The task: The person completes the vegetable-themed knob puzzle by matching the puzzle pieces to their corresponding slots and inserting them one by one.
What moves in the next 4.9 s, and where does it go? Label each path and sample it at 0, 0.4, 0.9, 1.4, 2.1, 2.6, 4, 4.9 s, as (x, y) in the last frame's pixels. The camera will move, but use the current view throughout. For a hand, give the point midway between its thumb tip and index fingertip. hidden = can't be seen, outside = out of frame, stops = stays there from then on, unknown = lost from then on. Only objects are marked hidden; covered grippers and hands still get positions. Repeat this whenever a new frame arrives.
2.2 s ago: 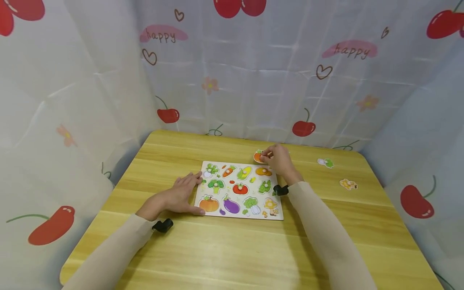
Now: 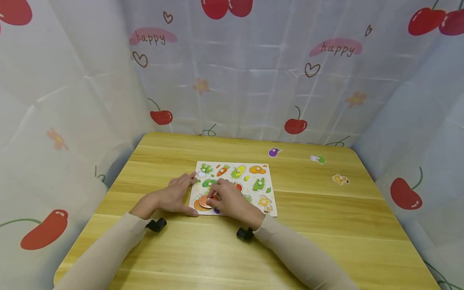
right hand: (209, 201) (204, 203) (203, 204) (202, 205) (202, 205) (207, 198) (261, 157) (273, 154)

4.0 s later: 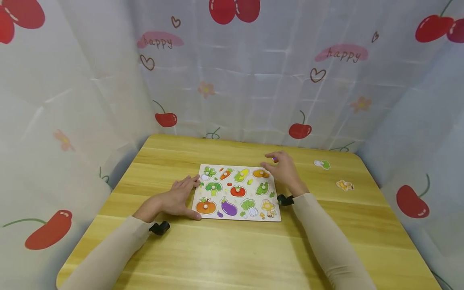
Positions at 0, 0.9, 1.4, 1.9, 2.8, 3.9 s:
purple eggplant puzzle piece: (276, 159) (276, 158) (277, 163) (277, 164) (270, 168) (246, 194)
right hand: (265, 160) (277, 158) (279, 160) (279, 161) (270, 165) (245, 194)

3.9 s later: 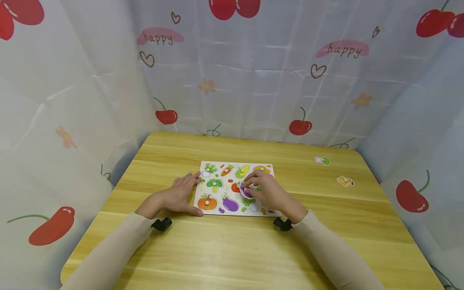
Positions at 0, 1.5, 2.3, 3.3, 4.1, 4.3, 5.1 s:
purple eggplant puzzle piece: (246, 190) (230, 203) stops
green and white cabbage puzzle piece: (323, 160) (323, 160) (323, 160) (323, 160) (323, 160) (323, 160) (310, 167)
right hand: (246, 190) (228, 204) (231, 203) (270, 175) (305, 162) (312, 161) (309, 167)

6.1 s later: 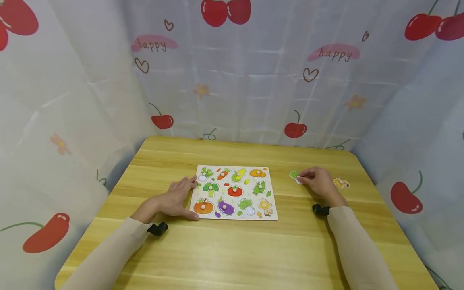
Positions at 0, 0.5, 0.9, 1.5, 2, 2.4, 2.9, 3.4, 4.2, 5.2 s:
green and white cabbage puzzle piece: (297, 176) (295, 178) (291, 178) (274, 188) (256, 199) (248, 204) stops
right hand: (300, 177) (299, 179) (296, 180) (278, 189) (261, 200) (252, 205) (249, 207) (249, 208) (249, 208) (281, 191)

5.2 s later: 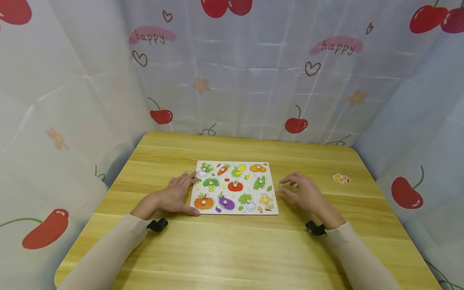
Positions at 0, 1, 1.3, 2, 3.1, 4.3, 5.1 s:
yellow mushroom puzzle piece: (341, 178) (341, 178) (341, 178) (333, 179) (326, 179) (299, 181) (285, 189)
right hand: (282, 187) (323, 174) (336, 175) (338, 179) (330, 180) (301, 182) (287, 190)

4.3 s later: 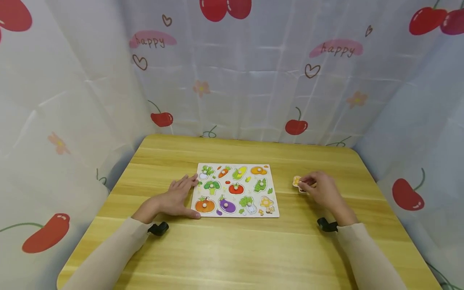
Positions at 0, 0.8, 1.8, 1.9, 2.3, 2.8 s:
yellow mushroom puzzle piece: (299, 184) (285, 191) (268, 204) stops
right hand: (301, 184) (288, 192) (270, 205) stops

